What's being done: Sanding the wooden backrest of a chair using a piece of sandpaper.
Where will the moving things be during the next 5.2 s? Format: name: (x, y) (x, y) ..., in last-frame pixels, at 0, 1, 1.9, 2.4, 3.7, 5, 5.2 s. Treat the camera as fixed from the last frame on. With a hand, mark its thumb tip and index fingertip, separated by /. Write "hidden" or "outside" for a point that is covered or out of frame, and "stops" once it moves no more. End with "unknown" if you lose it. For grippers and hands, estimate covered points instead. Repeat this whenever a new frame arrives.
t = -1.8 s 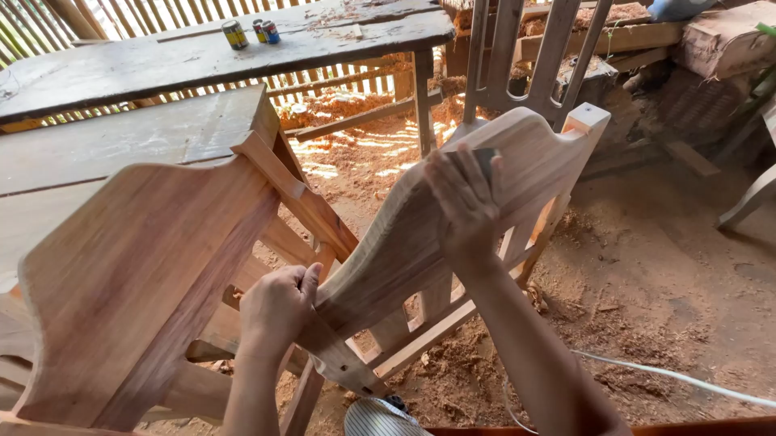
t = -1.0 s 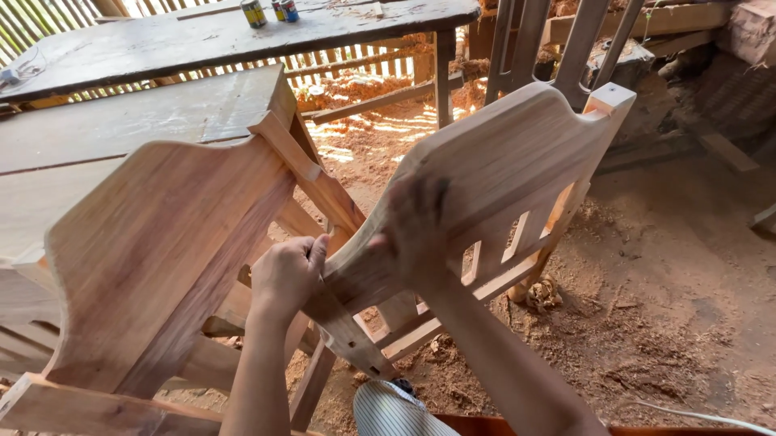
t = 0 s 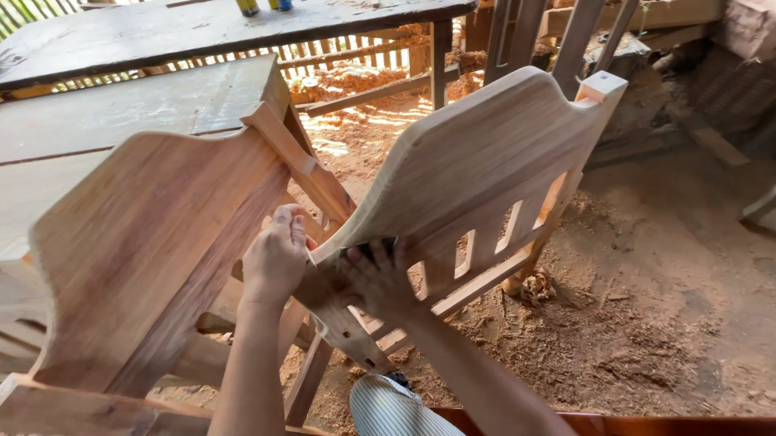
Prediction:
dark folded piece of sandpaper: (373, 253) (443, 218) (515, 180) (534, 164) (503, 187) (575, 174) (574, 175)
left hand: (298, 215)/(301, 212) (307, 220)/(310, 228) (307, 222)/(310, 229) (308, 222)/(310, 226) (307, 226)/(306, 236) stops
right hand: (341, 291)/(349, 239) (411, 235)/(455, 206) (494, 175)/(533, 157) (510, 166)/(547, 145) (479, 190)/(520, 169) (584, 159)/(586, 160) (583, 157)/(585, 159)

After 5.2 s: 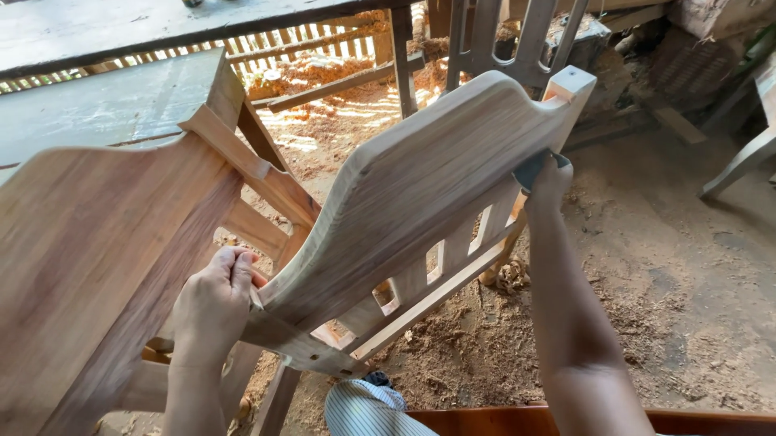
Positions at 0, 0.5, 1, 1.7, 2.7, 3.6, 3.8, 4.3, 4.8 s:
dark folded piece of sandpaper: (538, 168) (484, 203) (378, 282) (391, 295) (376, 237) (493, 112) (379, 197) (390, 141) (369, 140)
right hand: (547, 150)/(549, 151) (493, 190)/(497, 189) (386, 272)/(404, 263) (395, 286)/(412, 274) (321, 284)/(367, 225) (470, 129)/(502, 98) (344, 236)/(375, 174) (340, 203)/(353, 148) (328, 208)/(326, 179)

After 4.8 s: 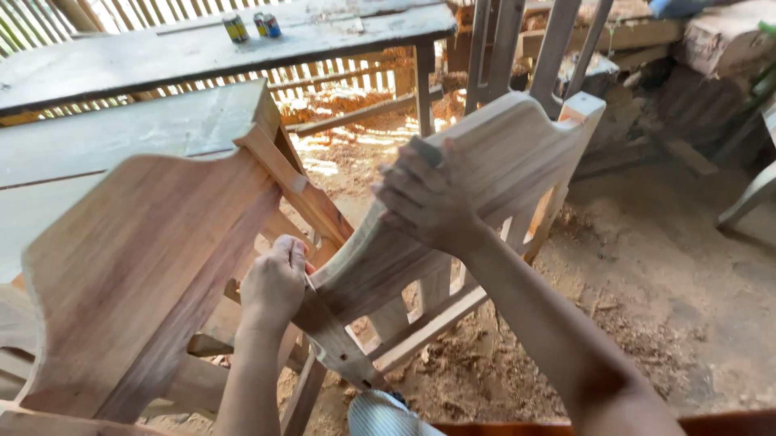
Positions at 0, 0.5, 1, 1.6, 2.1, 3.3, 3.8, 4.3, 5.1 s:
dark folded piece of sandpaper: (420, 157) (481, 125) (433, 149) (368, 233) (366, 230) (370, 244) (362, 251) (373, 234) (485, 122)
left hand: (299, 242)/(301, 255) (299, 239)/(302, 252) (300, 237)/(303, 250) (294, 235)/(293, 234) (298, 235)/(291, 222) (298, 241)/(266, 205) (297, 241)/(268, 208) (299, 244)/(272, 209) (313, 259)/(299, 228)
right hand: (381, 214)/(380, 190) (426, 162)/(424, 133) (383, 195)/(383, 167) (342, 275)/(345, 266) (345, 270)/(352, 269) (335, 285)/(343, 272) (326, 295)/(330, 279) (358, 270)/(361, 272) (467, 121)/(462, 126)

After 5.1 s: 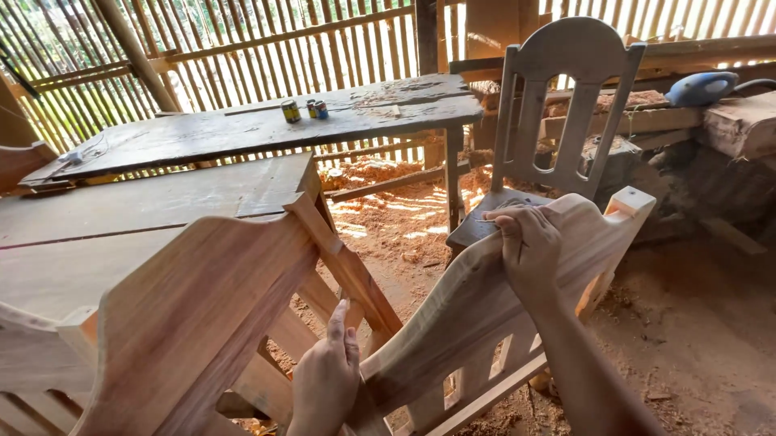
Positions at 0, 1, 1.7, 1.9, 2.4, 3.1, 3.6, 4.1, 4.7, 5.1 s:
dark folded piece of sandpaper: (515, 213) hidden (464, 234) (562, 199) (569, 204) (590, 222) (586, 224) (597, 230) (599, 238) (592, 225)
left hand: (351, 330)/(339, 298) (446, 320)/(410, 306) (438, 315)/(403, 302) (441, 317)/(403, 303) (441, 319)/(404, 307) (440, 328)/(401, 312) (440, 325)/(404, 308) stops
right hand: (499, 212)/(494, 215) (518, 236)/(508, 253) (440, 275)/(448, 276) (563, 203)/(548, 201) (575, 213)/(567, 202) (592, 209)/(582, 213) (593, 214)/(587, 214) (606, 222)/(596, 226) (588, 246)/(585, 218) (607, 239)/(599, 225)

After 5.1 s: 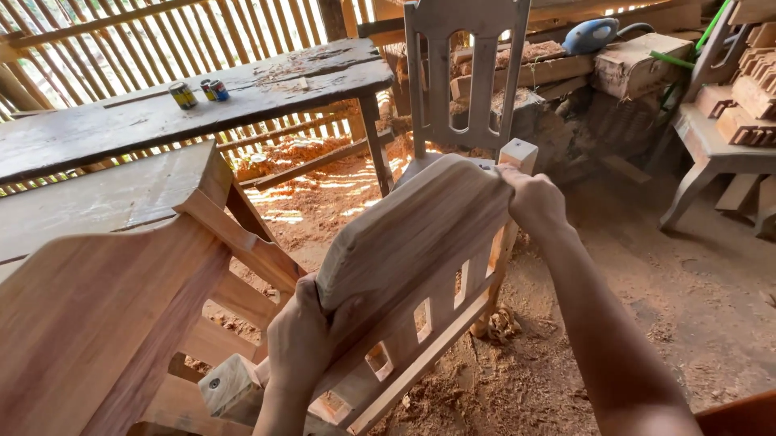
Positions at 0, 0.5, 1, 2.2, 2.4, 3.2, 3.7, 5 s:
dark folded piece of sandpaper: (495, 171) (506, 168) (511, 178) (491, 161) (495, 167) (494, 165) (479, 159) (454, 145)
right hand: (509, 182)/(501, 169) (505, 180)/(500, 171) (513, 183)/(508, 170) (505, 166)/(488, 163) (502, 175)/(484, 162) (495, 170)/(484, 159) (487, 171)/(469, 150) (468, 186)/(453, 148)

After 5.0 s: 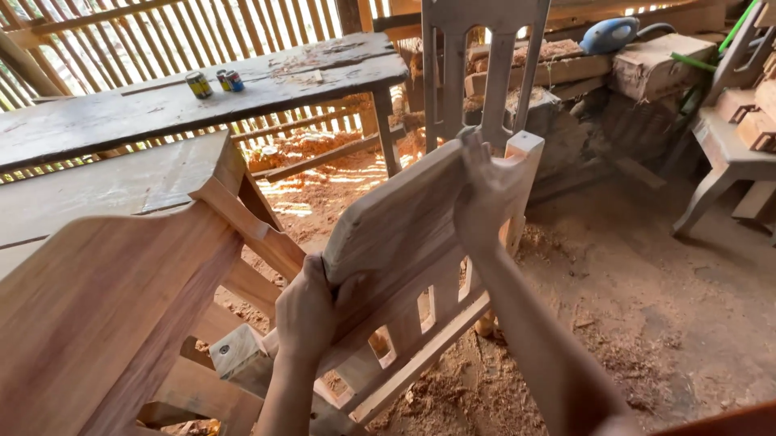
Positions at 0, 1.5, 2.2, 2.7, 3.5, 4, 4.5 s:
dark folded piece of sandpaper: (468, 138) (463, 135) (478, 148) (487, 152) (390, 183) (338, 228) (345, 258)
left hand: (357, 276)/(320, 266) (349, 278)/(315, 262) (351, 278)/(317, 266) (349, 275)/(316, 259) (353, 279)/(318, 266) (347, 292)/(313, 277) (273, 287)/(266, 321)
right hand: (480, 179)/(467, 140) (469, 184)/(467, 136) (483, 182)/(482, 140) (499, 186)/(492, 150) (422, 194)/(388, 182) (348, 229)/(332, 242) (308, 324)/(328, 270)

